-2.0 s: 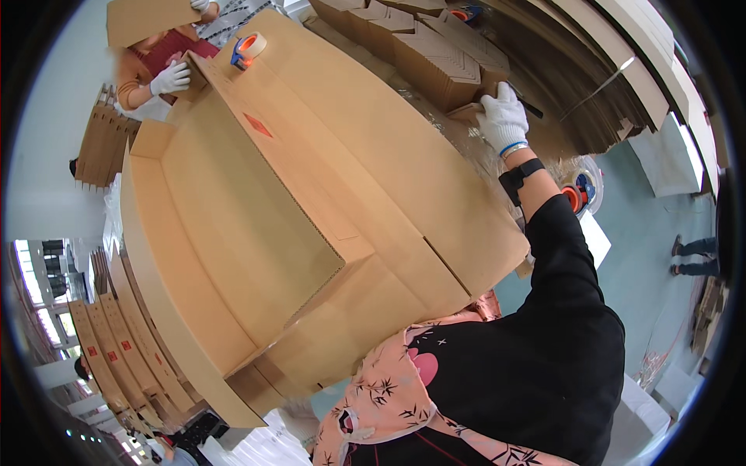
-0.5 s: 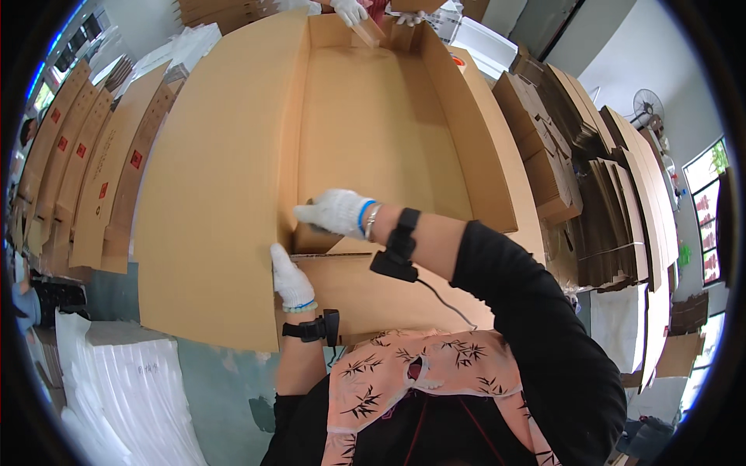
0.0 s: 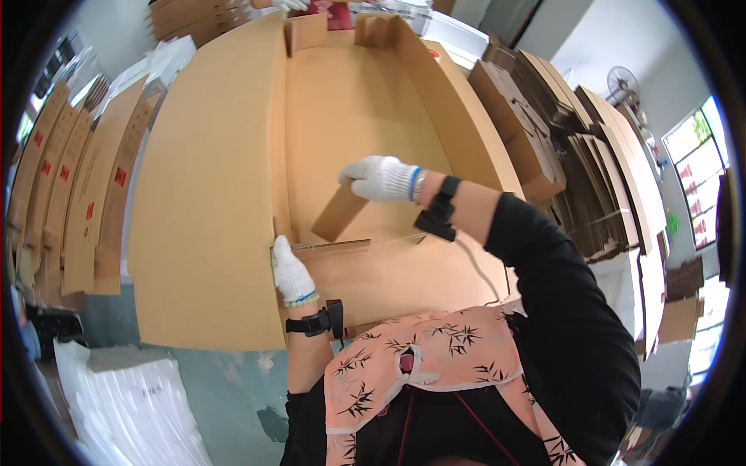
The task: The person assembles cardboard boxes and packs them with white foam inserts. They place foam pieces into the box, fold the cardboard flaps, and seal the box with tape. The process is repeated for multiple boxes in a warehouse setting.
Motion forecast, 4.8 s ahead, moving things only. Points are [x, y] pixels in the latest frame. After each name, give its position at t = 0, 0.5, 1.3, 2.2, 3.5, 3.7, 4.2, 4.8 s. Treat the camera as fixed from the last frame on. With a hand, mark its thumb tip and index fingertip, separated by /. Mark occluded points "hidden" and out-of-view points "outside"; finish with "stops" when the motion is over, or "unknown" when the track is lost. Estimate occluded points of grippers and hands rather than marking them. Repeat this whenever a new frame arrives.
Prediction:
large printed cardboard box: [356, 151] [400, 149] [401, 132] [423, 135] [428, 125] stops
black-handled knife: [559, 219] [559, 219] [547, 228] [595, 235] [584, 233] stops
rectangular cardboard sheet: hidden [629, 203] [629, 203] [629, 203] [629, 203] [634, 199] [642, 201] [532, 138]
left hand: [282, 240]/[283, 236] [237, 243]/[257, 247] [197, 249]/[213, 267] [254, 253]/[223, 245] [291, 224]/[279, 231] [285, 227]/[278, 237] [245, 266]/[247, 275] [384, 143]/[401, 140]
right hand: [365, 189]/[357, 183] [470, 220]/[466, 213] [544, 232]/[547, 233] [595, 244]/[592, 239] [623, 236]/[631, 238] [621, 237]/[624, 236] [639, 236]/[642, 231] [590, 179]/[582, 175]

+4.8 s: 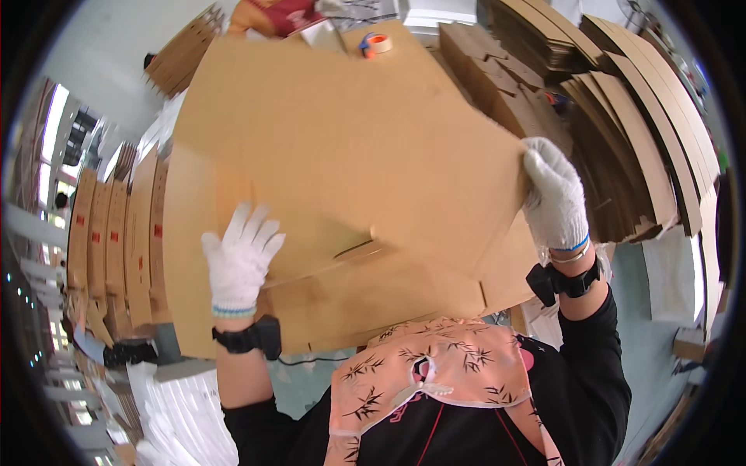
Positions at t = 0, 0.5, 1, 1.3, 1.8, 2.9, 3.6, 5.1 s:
rectangular cardboard sheet: [350, 151] [289, 197] [297, 185] [297, 240] [291, 229] hidden hidden hidden
left hand: [205, 232]/[242, 206] [244, 214]/[260, 205] [225, 263]/[236, 246] [191, 278]/[193, 261] [258, 285]/[258, 269] [301, 279]/[295, 244] outside unknown
right hand: [531, 153]/[517, 149] [420, 222]/[391, 199] [399, 172]/[369, 148] [394, 194]/[380, 185] [389, 180]/[377, 171] [439, 273]/[450, 245] unknown

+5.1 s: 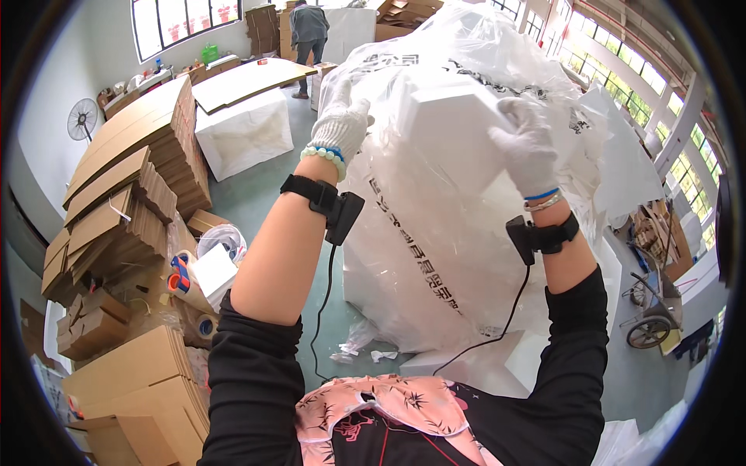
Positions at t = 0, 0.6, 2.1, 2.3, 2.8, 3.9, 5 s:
white foam corner block: [449, 122] [472, 256] hidden hidden hidden hidden hidden
white foam corner block: [457, 99] [439, 191] hidden hidden outside [123, 436] [123, 436]
left hand: [369, 104]/[355, 86] [297, 263]/[250, 185] unknown
right hand: [498, 125]/[504, 105] [480, 252]/[487, 234] unknown

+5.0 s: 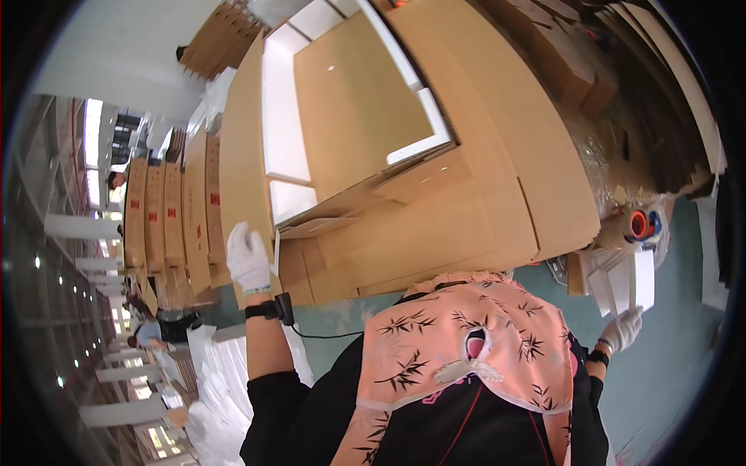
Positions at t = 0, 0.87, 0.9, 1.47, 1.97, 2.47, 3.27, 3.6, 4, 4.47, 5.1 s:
thin L-shaped foam scrap: [276, 259] [276, 259] [276, 259] [257, 279] [276, 365] hidden hidden hidden hidden hidden hidden
small white foam slab: [642, 281] [351, 134] [343, 139] [348, 183] stops
long cardboard strip with end flaps: hidden hidden hidden hidden hidden hidden hidden hidden hidden [283, 195] [251, 200]
left hand: [254, 234]/[243, 225] [216, 309]/[222, 306] [220, 318]/[224, 316] [263, 284]/[249, 276] [304, 354]/[299, 356] [395, 281]/[394, 284] [429, 255]/[424, 270] [434, 255]/[434, 272] [378, 228]/[394, 227] [196, 237]/[196, 216] [210, 243]/[203, 236]
right hand: [630, 312]/[641, 305] [455, 122]/[431, 90] [442, 122]/[418, 94] [409, 158]/[386, 134] [439, 185]/[417, 153] [566, 152]/[559, 113] unknown

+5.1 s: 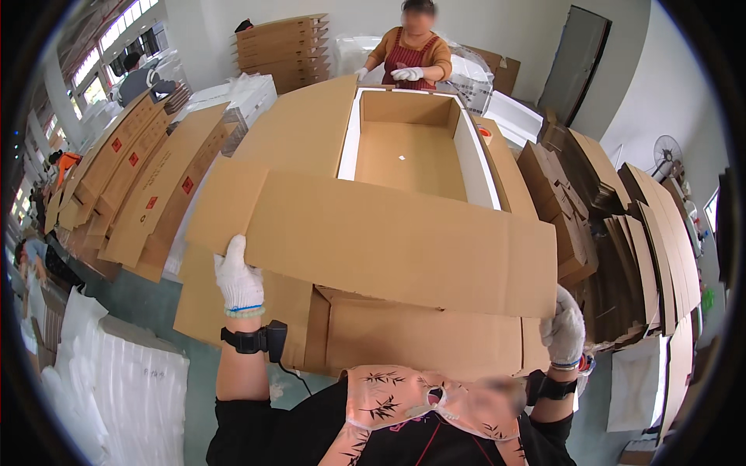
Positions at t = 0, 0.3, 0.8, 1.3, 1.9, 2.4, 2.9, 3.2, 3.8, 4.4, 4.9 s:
long cardboard strip with end flaps: [379, 239] [393, 237] [398, 230] [399, 234] [427, 253] [414, 258] hidden hidden hidden hidden hidden
left hand: [240, 238]/[229, 222] [252, 243]/[243, 230] [263, 245]/[257, 233] [297, 221]/[292, 207] [350, 210]/[341, 218] [354, 232]/[344, 235] [363, 308]/[346, 287] outside unknown
right hand: [570, 308]/[547, 296] [541, 298]/[523, 286] [531, 253]/[535, 240] [517, 258]/[519, 243] [522, 234]/[533, 232] [483, 261]/[481, 247] [465, 256]/[457, 255] [455, 246]/[449, 242] [315, 435]/[296, 431] outside [360, 408]/[338, 381]

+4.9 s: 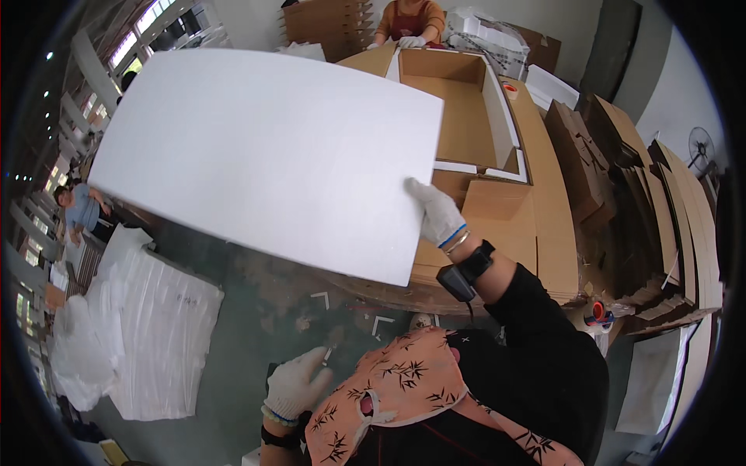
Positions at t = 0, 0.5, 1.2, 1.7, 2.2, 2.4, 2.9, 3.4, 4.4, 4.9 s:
large printed cardboard box: [460, 128] [404, 174] [412, 152] [401, 163] [433, 159] [440, 150] [434, 149] [95, 169] stops
large white foam sheet: [274, 157] [461, 47] [411, 108] [419, 117] hidden hidden hidden hidden hidden hidden
left hand: [329, 374]/[323, 353] [387, 192]/[386, 174] [383, 206]/[385, 191] [254, 267]/[261, 244] [264, 312]/[263, 307] [278, 322]/[268, 314] [295, 324]/[290, 315] [273, 359]/[272, 360] [268, 349]/[270, 351] [261, 338]/[262, 339]
right hand: [407, 184]/[396, 181] [509, 145]/[512, 118] [450, 195]/[416, 187] [407, 220]/[408, 221] [514, 211]/[512, 206] [532, 187]/[529, 171] [548, 289]/[552, 270] [373, 257]/[368, 240] [365, 308]/[355, 272] [365, 281]/[355, 251]

